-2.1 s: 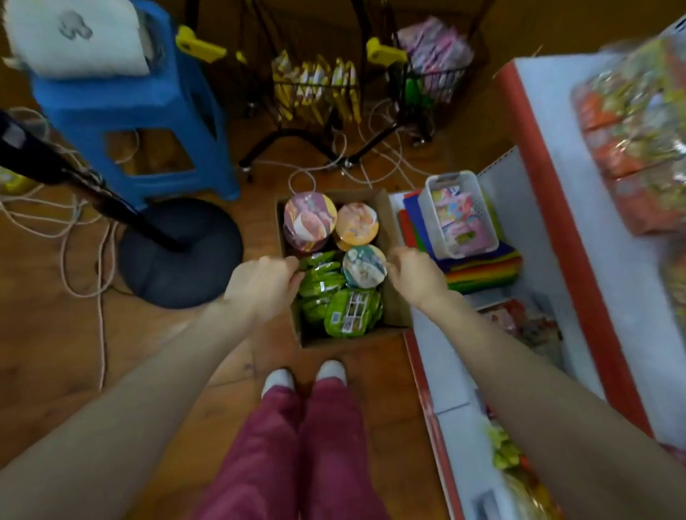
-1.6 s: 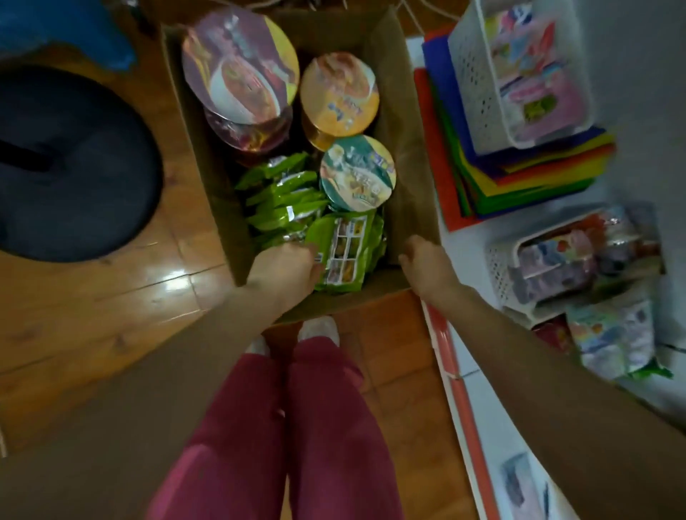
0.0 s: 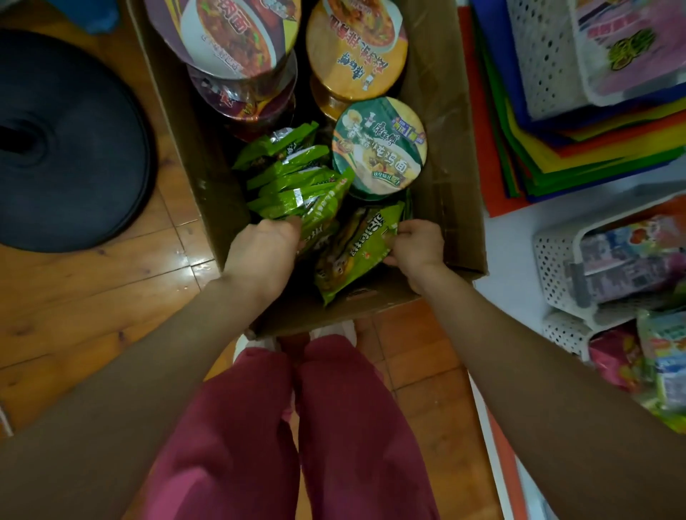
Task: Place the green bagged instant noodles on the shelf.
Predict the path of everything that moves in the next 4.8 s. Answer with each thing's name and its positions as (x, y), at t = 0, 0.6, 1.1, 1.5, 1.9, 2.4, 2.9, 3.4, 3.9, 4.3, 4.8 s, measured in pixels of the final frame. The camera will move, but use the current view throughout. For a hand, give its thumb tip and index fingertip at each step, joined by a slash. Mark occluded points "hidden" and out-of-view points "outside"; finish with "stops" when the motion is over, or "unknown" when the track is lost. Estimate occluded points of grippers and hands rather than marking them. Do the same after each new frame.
green instant noodle bag: (359, 249) (442, 236) hidden hidden hidden hidden hidden hidden hidden hidden hidden
right hand: (389, 240)/(383, 243) (568, 170)/(535, 167) unknown

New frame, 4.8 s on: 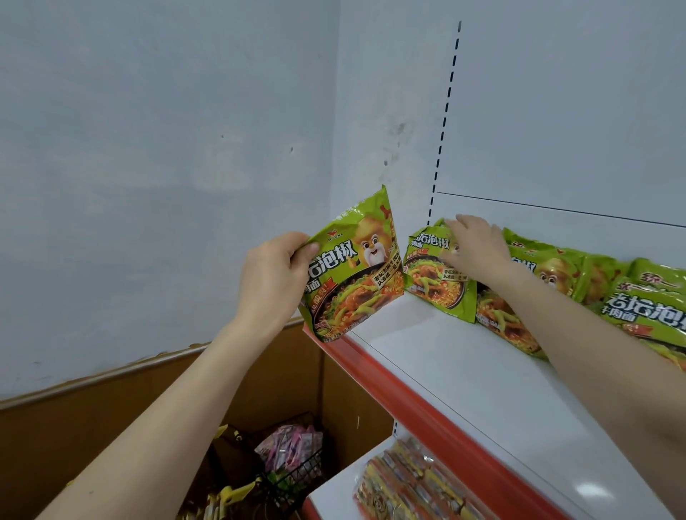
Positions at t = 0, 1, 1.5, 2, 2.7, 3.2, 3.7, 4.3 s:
green instant noodle bag: (354, 268) (544, 299) (536, 316) (542, 322) (546, 486) stops
left hand: (311, 237)/(312, 254) (486, 375)/(455, 374) (470, 366)/(443, 400) (475, 365)/(445, 389) outside outside outside outside
right hand: (438, 253)/(448, 221) (562, 282)/(617, 300) (550, 293)/(594, 306) (562, 292)/(609, 314) (286, 363)/(298, 357) outside outside outside

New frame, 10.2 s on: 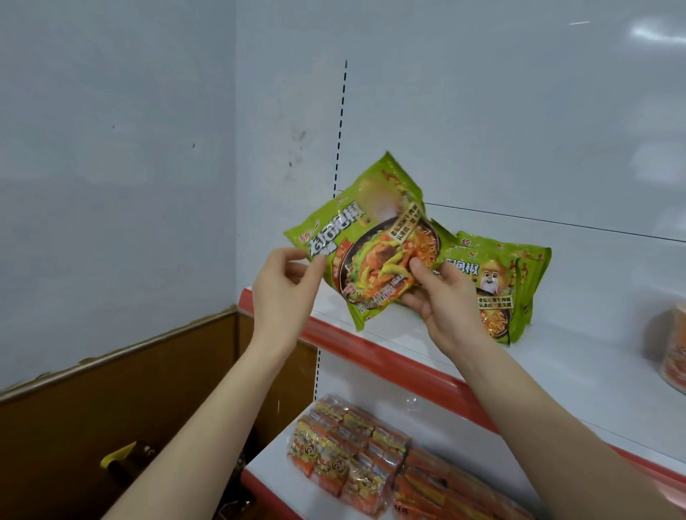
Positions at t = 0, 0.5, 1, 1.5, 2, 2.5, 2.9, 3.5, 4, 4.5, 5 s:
green instant noodle bag: (370, 241) (354, 258) (353, 246) (337, 245) (333, 252) stops
left hand: (323, 253)/(312, 249) (325, 273)/(316, 260) (316, 262)/(290, 244) (335, 302)/(329, 322) (339, 302)/(331, 316) (339, 302)/(330, 318) (335, 303)/(323, 300) (223, 428)/(203, 454) outside outside outside
right hand: (409, 260)/(407, 254) (416, 247)/(418, 244) (382, 222)/(386, 219) (353, 219)/(358, 215) (357, 243)/(362, 228) (355, 245)/(362, 223) (354, 233)/(352, 235) (229, 292)/(223, 276) outside/(129, 512) outside outside

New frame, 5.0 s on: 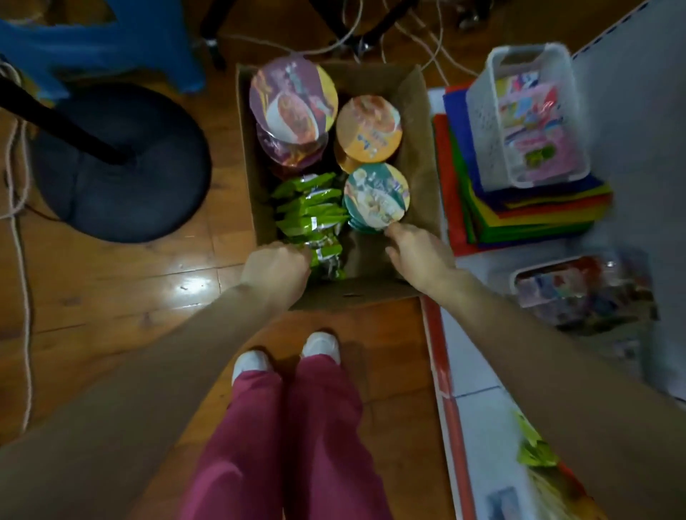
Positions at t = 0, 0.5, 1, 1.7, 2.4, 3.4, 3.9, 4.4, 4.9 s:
green instant noodle bag: (325, 255) (325, 255) (322, 260) (339, 274) (464, 294) hidden hidden hidden hidden
green instant noodle bag: (319, 240) (319, 240) (322, 238) (342, 239) hidden hidden hidden hidden hidden
left hand: (307, 258)/(299, 253) (296, 246)/(303, 240) (301, 237)/(304, 235) (299, 246)/(310, 241) unknown
right hand: (388, 243)/(389, 232) (356, 259)/(342, 247) (339, 258)/(331, 245) (368, 264)/(357, 259) (619, 262)/(600, 239) unknown

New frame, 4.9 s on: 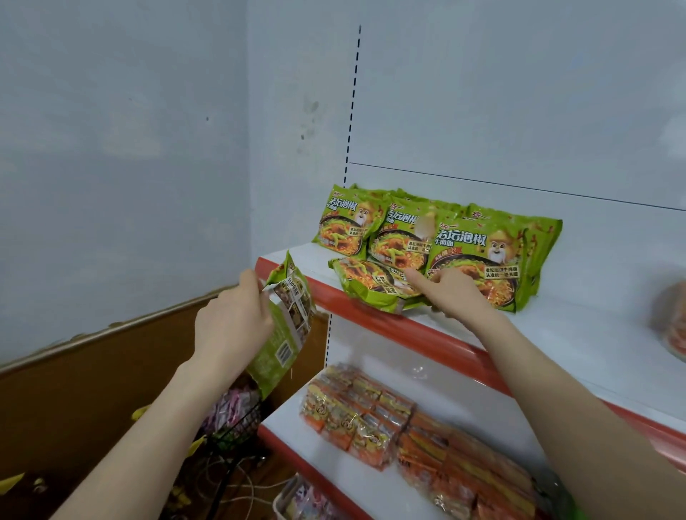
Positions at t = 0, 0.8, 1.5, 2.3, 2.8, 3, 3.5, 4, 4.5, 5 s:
green instant noodle bag: (377, 283) (364, 229) (338, 224) (337, 225) (347, 216) stops
green instant noodle bag: (282, 324) (271, 312) (252, 300) (259, 275) (263, 240) (287, 238) (322, 262) (418, 213) (394, 234) (403, 240)
left hand: (262, 285)/(253, 287) (248, 274)/(239, 275) (229, 265)/(219, 269) (230, 246)/(220, 251) (287, 271)/(285, 270) (297, 254)/(287, 246) (278, 249)/(273, 248) (379, 282)/(352, 240) (391, 320)/(370, 293) (393, 320)/(371, 291)
right hand: (403, 270)/(431, 301) (395, 220)/(402, 205) (355, 206)/(358, 195) (352, 193)/(353, 202) (285, 222)/(292, 210) (316, 223)/(318, 198) (357, 240)/(353, 216) (439, 206)/(443, 179) (403, 224)/(406, 203) (414, 231)/(415, 209)

